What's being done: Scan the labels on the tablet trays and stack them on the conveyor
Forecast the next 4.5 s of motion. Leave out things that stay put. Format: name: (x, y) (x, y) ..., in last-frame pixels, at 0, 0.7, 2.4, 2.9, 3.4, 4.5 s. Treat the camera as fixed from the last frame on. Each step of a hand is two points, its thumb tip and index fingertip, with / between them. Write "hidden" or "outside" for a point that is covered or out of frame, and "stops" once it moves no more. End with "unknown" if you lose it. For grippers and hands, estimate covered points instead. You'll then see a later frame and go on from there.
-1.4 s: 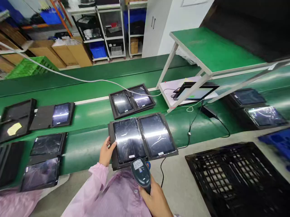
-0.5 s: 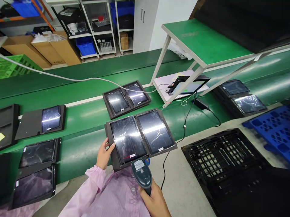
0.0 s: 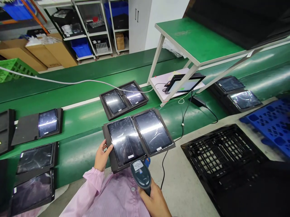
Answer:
handheld barcode scanner: (141, 175) (174, 153) hidden hidden hidden (163, 173)
flat black foam tray with two tablets: (139, 138) (134, 137) (184, 120) (184, 119) (182, 122) (182, 122)
left hand: (112, 144)/(107, 138) (114, 137)/(108, 135) (191, 114)/(179, 115) (182, 117)/(174, 115) (142, 138)/(137, 135) (116, 170)/(112, 163)
right hand: (140, 188)/(139, 176) (167, 156)/(167, 152) unknown

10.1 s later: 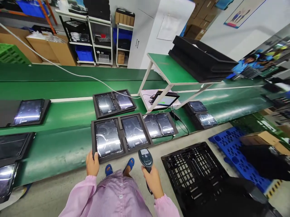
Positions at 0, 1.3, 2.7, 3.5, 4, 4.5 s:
handheld barcode scanner: (146, 160) (120, 166) (155, 135) (139, 99) (157, 129) (140, 153)
rimmed black foam tray with two tablets: (121, 136) (123, 137) (118, 137) (114, 102) stops
left hand: (96, 153)/(95, 149) (94, 156)/(92, 152) (92, 155)/(89, 149) (100, 110)/(98, 108) (97, 133)/(91, 132) (98, 157)/(94, 154)
right hand: (142, 166)/(142, 165) (115, 176)/(116, 172) (150, 135)/(151, 136) (137, 101)/(138, 101) (152, 132)/(153, 135) (137, 158)/(138, 157)

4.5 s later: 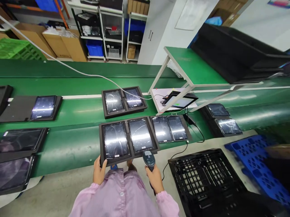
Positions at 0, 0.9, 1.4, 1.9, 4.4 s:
handheld barcode scanner: (149, 160) (148, 163) (144, 166) (121, 174) (149, 160)
left hand: (105, 160)/(101, 154) (104, 161)/(100, 154) (103, 163)/(100, 155) (102, 165)/(101, 156) (104, 159)/(104, 158)
right hand: (146, 165)/(147, 164) (144, 168)/(145, 168) (139, 173)/(140, 171) (116, 184)/(118, 176) (146, 165)/(147, 165)

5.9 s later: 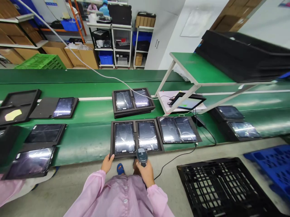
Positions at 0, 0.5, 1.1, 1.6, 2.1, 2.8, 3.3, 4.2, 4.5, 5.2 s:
handheld barcode scanner: (142, 157) (168, 147) (165, 114) (163, 107) (157, 154) (156, 159) (156, 159) (129, 166) (129, 167) (131, 167)
rimmed black foam tray with two tablets: (136, 137) (134, 137) (131, 112) (133, 97) stops
rimmed black foam tray with two tablets: hidden hidden (133, 142) (133, 142) (136, 138) stops
left hand: (114, 154)/(114, 153) (112, 153)/(111, 151) (110, 125)/(107, 123) (115, 106)/(113, 107) (116, 150)/(114, 149) (116, 153)/(114, 150) (115, 153)/(113, 150) (105, 171)/(104, 169) (106, 172)/(104, 171) (107, 169)/(106, 168)
right hand: (139, 162)/(141, 160) (162, 147)/(164, 150) (161, 114)/(161, 114) (159, 107)/(159, 109) (154, 158)/(154, 159) (152, 162)/(153, 163) (152, 162)/(153, 163) (126, 173)/(127, 169) stops

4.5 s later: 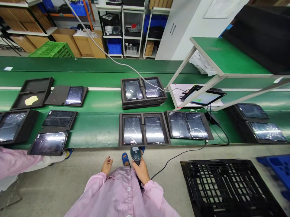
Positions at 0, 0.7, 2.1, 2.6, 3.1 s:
handheld barcode scanner: (136, 155) (138, 155) (185, 128) (179, 93) (182, 99)
rimmed black foam tray with two tablets: (144, 130) (144, 130) (142, 123) (141, 90) (142, 85)
right hand: (132, 161)/(133, 157) (134, 160)/(135, 157) (178, 129)/(178, 131) (174, 93)/(173, 93) (175, 102)/(174, 104)

